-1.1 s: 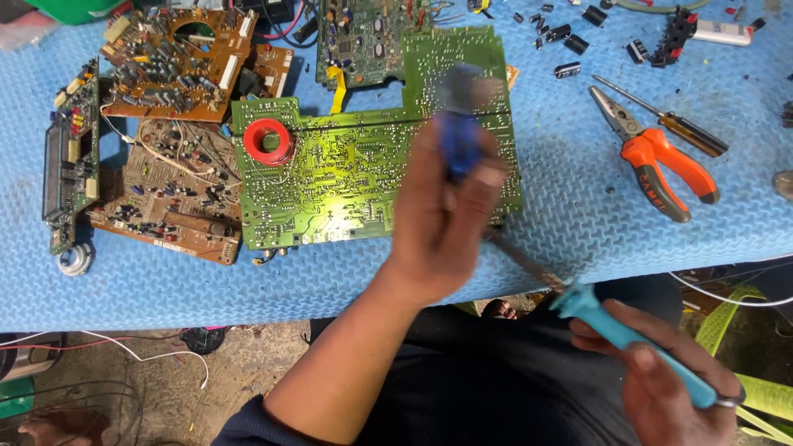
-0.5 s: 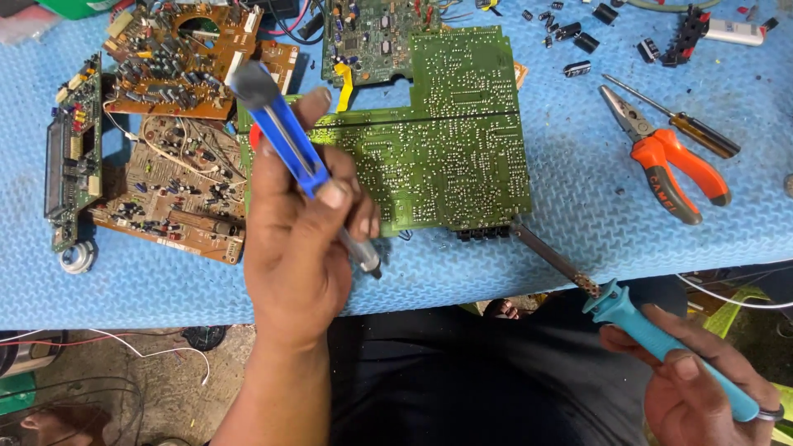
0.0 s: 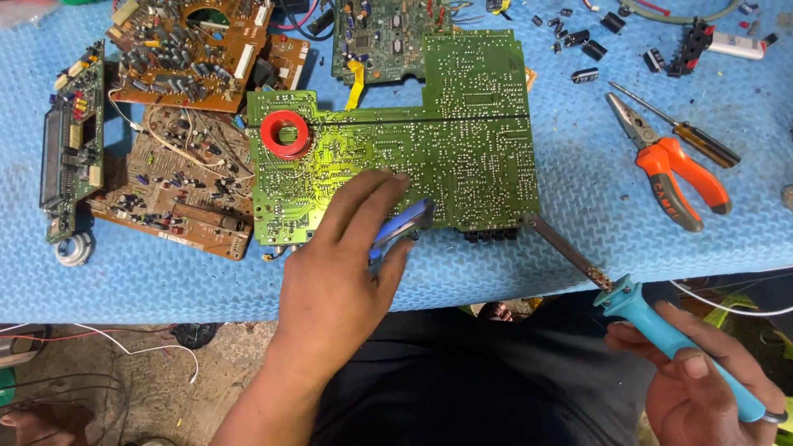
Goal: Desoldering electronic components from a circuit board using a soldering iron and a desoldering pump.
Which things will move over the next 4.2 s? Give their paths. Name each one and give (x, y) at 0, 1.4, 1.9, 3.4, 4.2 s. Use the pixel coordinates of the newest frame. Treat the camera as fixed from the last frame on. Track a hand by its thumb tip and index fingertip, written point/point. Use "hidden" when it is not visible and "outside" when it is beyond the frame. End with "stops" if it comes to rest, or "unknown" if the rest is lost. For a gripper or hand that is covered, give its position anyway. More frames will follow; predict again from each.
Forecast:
blue desoldering pump: (394, 230) (407, 298) (454, 270) (458, 283) (444, 321)
turquoise-handled soldering iron: (634, 312) (609, 137) (592, 155) (592, 157) (544, 193)
large green circuit board: (399, 159) (398, 132) (385, 140) (386, 143) (386, 160)
black terminal connector block: (491, 234) (506, 206) (493, 213) (491, 241) (497, 286)
left hand: (405, 244)/(404, 183) (463, 284)/(441, 263) (481, 224)/(469, 227) (494, 246)/(482, 253) (494, 305)/(476, 302)
right hand: (684, 346)/(667, 305) (560, 183)/(601, 173) (547, 211)/(590, 193) (554, 206)/(581, 193) (525, 240)/(537, 219)

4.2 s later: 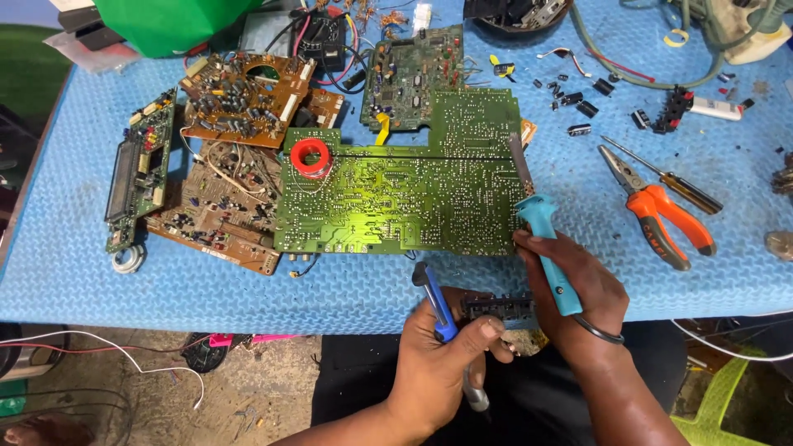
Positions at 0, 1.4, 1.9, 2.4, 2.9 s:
blue desoldering pump: (449, 334) (462, 318) (456, 313) (449, 311) (449, 314)
turquoise-handled soldering iron: (539, 223) (603, 259) (598, 262) (593, 260) (593, 254)
black terminal connector block: (498, 306) (522, 292) (523, 288) (516, 281) (518, 288)
left hand: (494, 321)/(478, 319) (495, 299)/(503, 277) (493, 300)/(502, 272) (486, 295)/(495, 263) (488, 303)/(494, 273)
right hand: (523, 264)/(532, 244) (555, 320)/(615, 287) (555, 322)/(615, 292) (543, 318)/(599, 290) (524, 315)/(589, 286)

